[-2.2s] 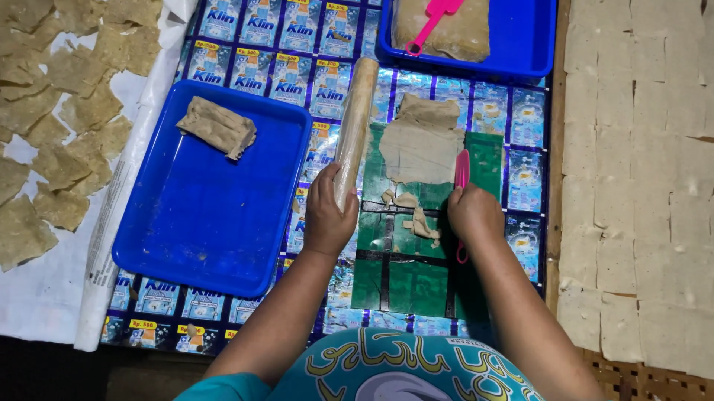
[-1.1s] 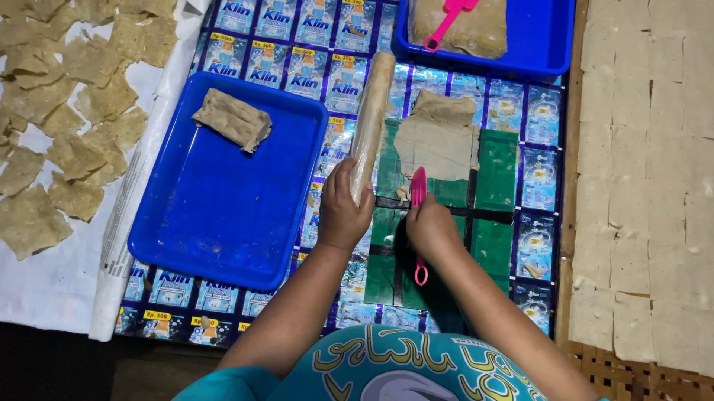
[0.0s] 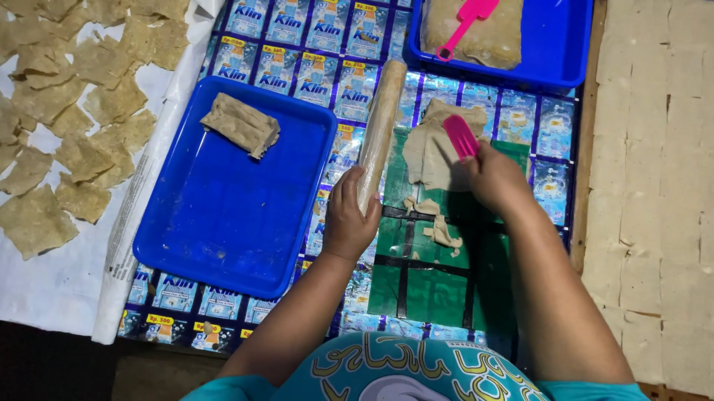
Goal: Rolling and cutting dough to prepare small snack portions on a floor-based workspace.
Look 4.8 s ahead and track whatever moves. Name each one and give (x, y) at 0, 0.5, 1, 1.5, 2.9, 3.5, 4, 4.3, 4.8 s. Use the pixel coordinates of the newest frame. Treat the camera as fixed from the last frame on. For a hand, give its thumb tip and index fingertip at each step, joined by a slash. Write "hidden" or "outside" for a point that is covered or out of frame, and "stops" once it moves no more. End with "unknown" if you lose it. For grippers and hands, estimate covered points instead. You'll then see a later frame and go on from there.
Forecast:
pink plastic spatula: (474, 159) (530, 187) (514, 180) (471, 171) (486, 140) (531, 198) (518, 186) (522, 158) (525, 165)
right hand: (470, 162)/(475, 156) (527, 188)/(526, 185) (514, 185)/(512, 185) (468, 179)/(466, 174) (481, 140)/(484, 145) (527, 203)/(516, 184) (512, 185)/(499, 171) (518, 165)/(523, 160) (522, 172)/(530, 170)

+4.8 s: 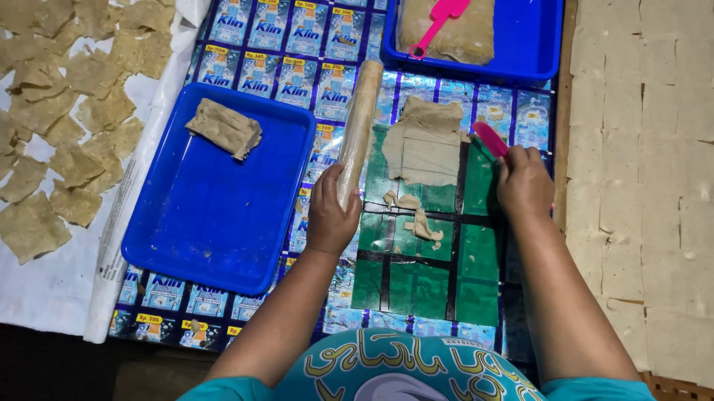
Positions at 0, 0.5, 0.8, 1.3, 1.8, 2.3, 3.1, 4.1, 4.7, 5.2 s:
plastic-wrapped rolling pin: (358, 135) (358, 134) (358, 137) (369, 148) stops
pink plastic spatula: (505, 156) (472, 219) (431, 229) (498, 213) (501, 171) (494, 196) (540, 210) stops
rectangular dough piece: hidden hidden hidden (434, 156) (430, 133) (406, 138) (572, 298) outside outside outside
left hand: (354, 191)/(343, 167) (353, 191)/(342, 168) (355, 193)/(344, 170) (406, 198)/(399, 169) (446, 154)/(442, 150) (408, 137)/(407, 131) (546, 281)/(531, 293) (581, 313)/(577, 307) (582, 315)/(577, 310) (577, 315)/(570, 309)
right hand: (501, 163)/(509, 160) (465, 217)/(468, 227) (437, 240)/(424, 215) (498, 219)/(482, 206) (500, 176)/(488, 176) (465, 189)/(457, 178) (604, 311)/(603, 295) outside outside outside

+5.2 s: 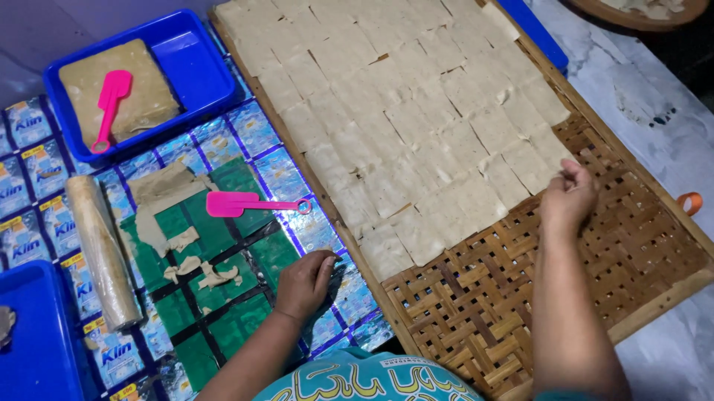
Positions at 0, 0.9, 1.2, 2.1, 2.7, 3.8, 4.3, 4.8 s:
pink plastic spatula: (258, 205) (262, 216) (263, 201) (186, 219) (244, 289) (241, 185) (224, 213) (243, 180)
twisted dough scrap: (218, 276) (218, 276) (218, 276) (218, 276) (232, 279) hidden hidden hidden
left hand: (331, 261)/(332, 258) (196, 324)/(172, 302) (197, 318)/(169, 297) (191, 314)/(167, 295) (182, 318)/(155, 295) (173, 317)/(148, 293) stops
right hand: (559, 181)/(562, 167) (290, 220)/(271, 211) (270, 212)/(271, 191) (190, 225)/(186, 219) (265, 279)/(258, 277) (255, 182)/(257, 178) (241, 210)/(240, 205) (258, 178)/(259, 174)

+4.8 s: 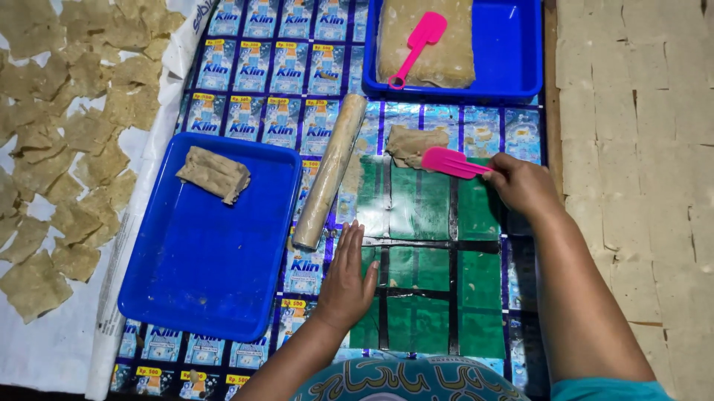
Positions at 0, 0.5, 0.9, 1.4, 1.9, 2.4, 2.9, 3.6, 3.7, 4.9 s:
plastic-wrapped rolling pin: (330, 170) (330, 170) (330, 170) (330, 170) (337, 172) (427, 168) (425, 164) (424, 173) (426, 172) (418, 208)
pink plastic spatula: (475, 169) (522, 159) stops
sheet of beige dough: (415, 145) (427, 152) (425, 163) (422, 166) (413, 162) stops
left hand: (374, 263)/(362, 228) (423, 152)/(407, 111) (407, 165)/(408, 163) (408, 171)/(406, 160) (336, 212)/(316, 181) (398, 183)/(402, 154) (391, 142)/(379, 145) (383, 147)/(375, 150) (381, 144)/(372, 144) (373, 219)/(365, 191)
right hand: (494, 177)/(494, 172) (452, 161)/(462, 120) (444, 172)/(442, 164) (432, 182)/(443, 179) (450, 180)/(457, 183) (455, 143)/(475, 156) (459, 135)/(473, 148) (458, 145)/(466, 156) (458, 139)/(464, 146) (443, 209)/(466, 171)

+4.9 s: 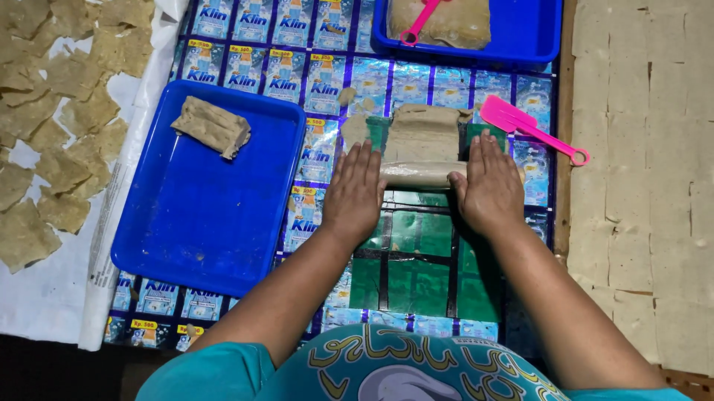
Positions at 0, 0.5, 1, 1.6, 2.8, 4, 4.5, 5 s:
plastic-wrapped rolling pin: (426, 175) (421, 140) (421, 128) (423, 156) (424, 187) (419, 142) (424, 181) (385, 149)
pink plastic spatula: (534, 130) (534, 130) (534, 130) (534, 130) (534, 130) (534, 130) (534, 130) (520, 120)
left hand: (385, 180)/(377, 153) (380, 108)/(366, 83) (373, 97)/(368, 63) (380, 154)/(379, 127) (388, 180)/(382, 152) (374, 85)/(353, 62) (381, 180)/(371, 150) (370, 201)/(342, 184)
right hand: (452, 175)/(477, 139) (452, 101)/(461, 68) (447, 80)/(469, 45) (448, 148)/(468, 112) (456, 180)/(476, 147) (441, 85)/(460, 56) (437, 191)/(454, 152) (520, 133)/(509, 110)

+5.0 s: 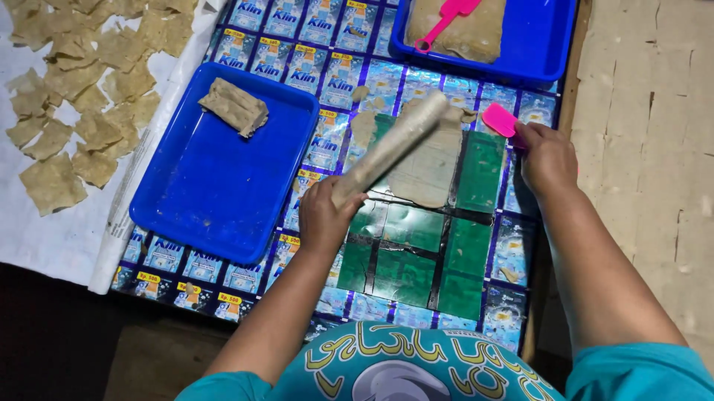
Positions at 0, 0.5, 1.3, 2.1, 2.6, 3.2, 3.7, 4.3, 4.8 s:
plastic-wrapped rolling pin: (387, 151) (346, 132) (334, 139) (331, 138) (330, 134) (331, 136) (333, 140) (350, 149) (350, 149)
pink plastic spatula: (524, 137) (505, 199) (454, 200) (502, 168) (495, 171) (444, 164) (459, 247) (449, 257) (469, 259)
left hand: (367, 200)/(341, 182) (338, 181)/(320, 162) (335, 183)/(318, 165) (332, 184)/(314, 163) (331, 183)/(314, 163) (335, 180)/(317, 163) (347, 188)/(333, 169) (432, 223)/(433, 202) (413, 193)/(417, 190)
right hand: (525, 151)/(516, 127) (499, 207)/(498, 198) (447, 204)/(447, 201) (497, 165)/(500, 167) (492, 171)/(493, 171) (441, 168)/(442, 164) (447, 242)/(448, 253) (443, 254)/(445, 262) (460, 252)/(459, 265)

